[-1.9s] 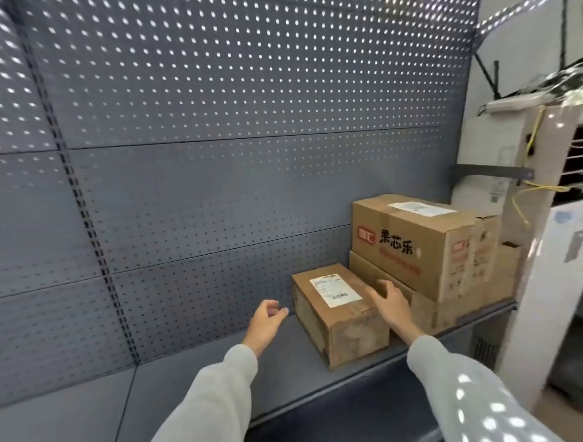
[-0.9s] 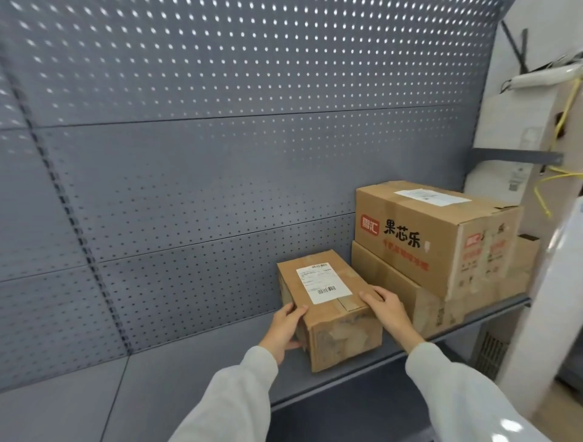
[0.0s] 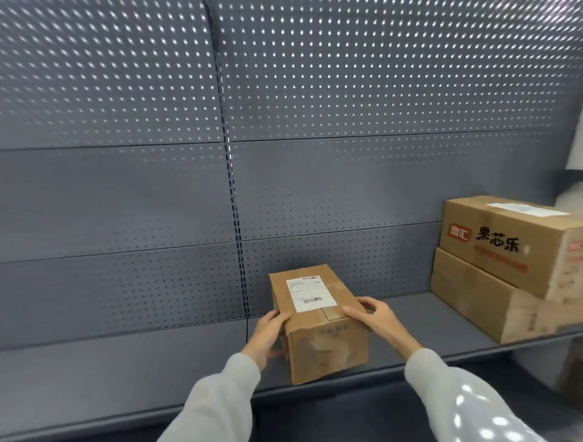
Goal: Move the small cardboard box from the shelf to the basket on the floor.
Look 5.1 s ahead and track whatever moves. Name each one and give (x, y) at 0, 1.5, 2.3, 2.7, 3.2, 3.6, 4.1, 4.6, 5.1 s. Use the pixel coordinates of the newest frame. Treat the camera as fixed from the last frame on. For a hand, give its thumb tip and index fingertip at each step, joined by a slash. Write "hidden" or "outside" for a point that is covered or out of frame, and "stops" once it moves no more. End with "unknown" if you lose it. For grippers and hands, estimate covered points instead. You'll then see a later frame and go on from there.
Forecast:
small cardboard box with white label: (318, 322) (280, 326) (283, 325) (275, 301) (279, 312) (279, 312) (281, 309) stops
left hand: (292, 313)/(292, 313) (267, 306)/(261, 299) (269, 305)/(239, 300) (257, 306)/(241, 287) (249, 314)/(242, 304) (232, 275)/(234, 268) (279, 289)/(270, 272) (279, 290)/(274, 272) (280, 288)/(275, 276)
right hand: (344, 307)/(353, 299) (286, 304)/(287, 293) (288, 303)/(295, 304) (296, 298)/(305, 287) (309, 321)/(314, 311) (315, 266)/(310, 258) (288, 272)/(288, 269) (290, 269)/(285, 264) (290, 276)/(295, 256)

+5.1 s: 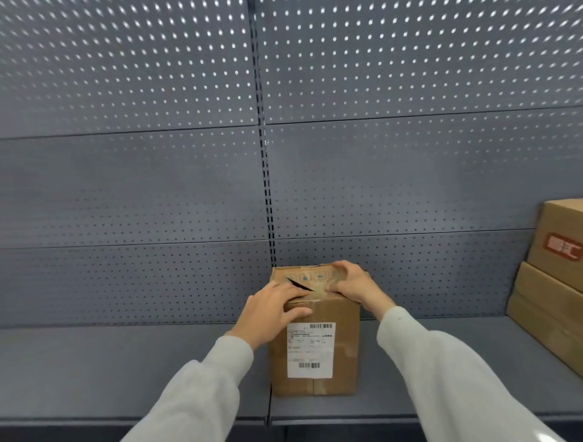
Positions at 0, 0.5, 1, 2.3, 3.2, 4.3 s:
small cardboard box with white label: (315, 332) (315, 331) (308, 333) (289, 349) outside outside
left hand: (312, 307)/(308, 289) (312, 311)/(303, 283) (299, 369)/(278, 341) (265, 366)/(259, 342) outside outside
right hand: (326, 288)/(333, 263) (327, 280)/(342, 265) (327, 365)/(346, 328) (330, 355)/(345, 330) outside/(131, 402) outside

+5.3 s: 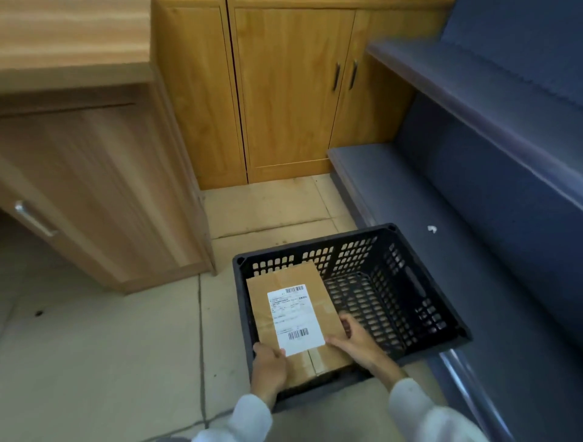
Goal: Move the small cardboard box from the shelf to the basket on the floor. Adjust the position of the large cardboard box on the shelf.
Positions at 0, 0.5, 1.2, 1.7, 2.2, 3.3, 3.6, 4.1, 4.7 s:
left hand: (277, 351)/(267, 349) (291, 349)/(260, 330) (273, 196)/(291, 173) unknown
right hand: (323, 341)/(331, 324) (323, 351)/(319, 330) (416, 219)/(391, 204) unknown

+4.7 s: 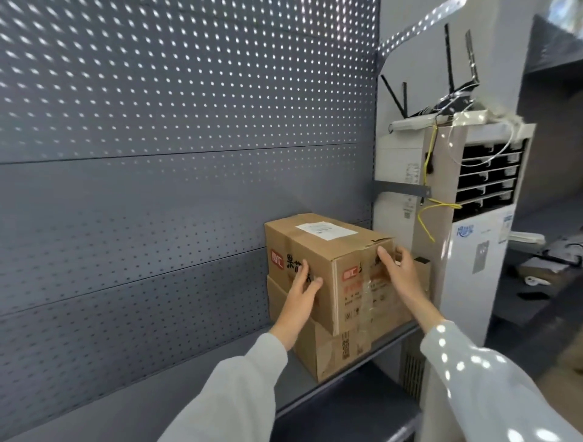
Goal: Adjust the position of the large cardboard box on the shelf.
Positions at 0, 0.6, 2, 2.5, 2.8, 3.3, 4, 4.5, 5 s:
large cardboard box with red and black print: (329, 271) (301, 280) outside outside outside outside outside outside outside
left hand: (320, 274)/(304, 257) (259, 283)/(256, 265) outside outside outside outside outside outside outside
right hand: (378, 248)/(387, 246) (336, 254)/(354, 245) outside outside/(29, 421) outside/(47, 390) outside/(30, 417) outside/(39, 349) outside/(51, 393) outside

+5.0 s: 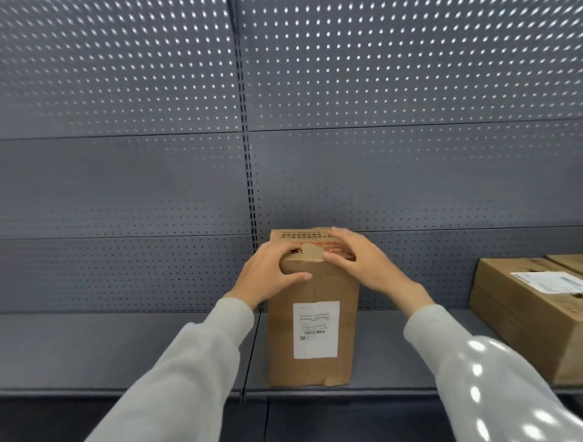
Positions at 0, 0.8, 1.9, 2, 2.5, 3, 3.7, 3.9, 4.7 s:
large cardboard box with red and black print: (313, 310) (313, 307) (310, 333) (308, 340) (311, 346) (314, 346) (315, 347) (314, 345) (303, 312)
left hand: (314, 271)/(301, 240) (284, 240)/(267, 242) (297, 360)/(258, 303) (300, 368)/(261, 318) (277, 328)/(270, 313) (304, 304)/(290, 291) (304, 306)/(278, 303) (303, 304)/(280, 301) (284, 303)/(260, 279)
right hand: (325, 253)/(328, 229) (345, 236)/(354, 236) (343, 350)/(359, 292) (343, 373)/(357, 314) (348, 325)/(341, 317) (315, 304)/(320, 289) (316, 308)/(331, 304) (318, 305)/(332, 300) (323, 325)/(341, 302)

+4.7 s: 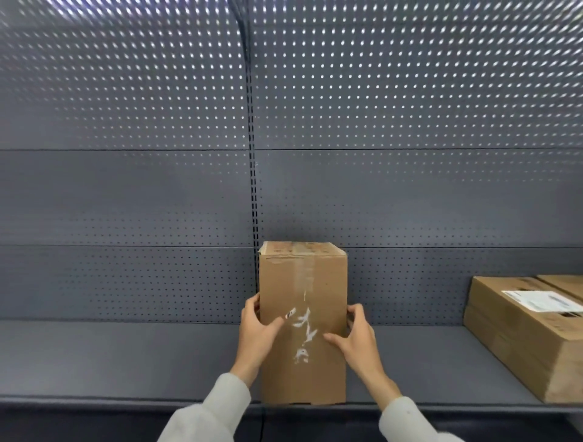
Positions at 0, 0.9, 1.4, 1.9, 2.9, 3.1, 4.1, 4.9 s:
large cardboard box with red and black print: (303, 324) (299, 316) (299, 317) (297, 315) (261, 311) (252, 311) (291, 341) (294, 340)
left hand: (285, 314)/(262, 290) (296, 286)/(288, 250) (297, 285)/(287, 253) (297, 280)/(279, 253) (229, 279)/(218, 261) (214, 283)/(206, 267) (243, 347)/(230, 342) (287, 338)/(279, 303)
right hand: (322, 337)/(339, 315) (311, 270)/(315, 251) (313, 280)/(327, 242) (313, 376)/(336, 337) (296, 362)/(311, 334) (292, 363)/(304, 333) (340, 342)/(339, 318) (309, 339)/(313, 305)

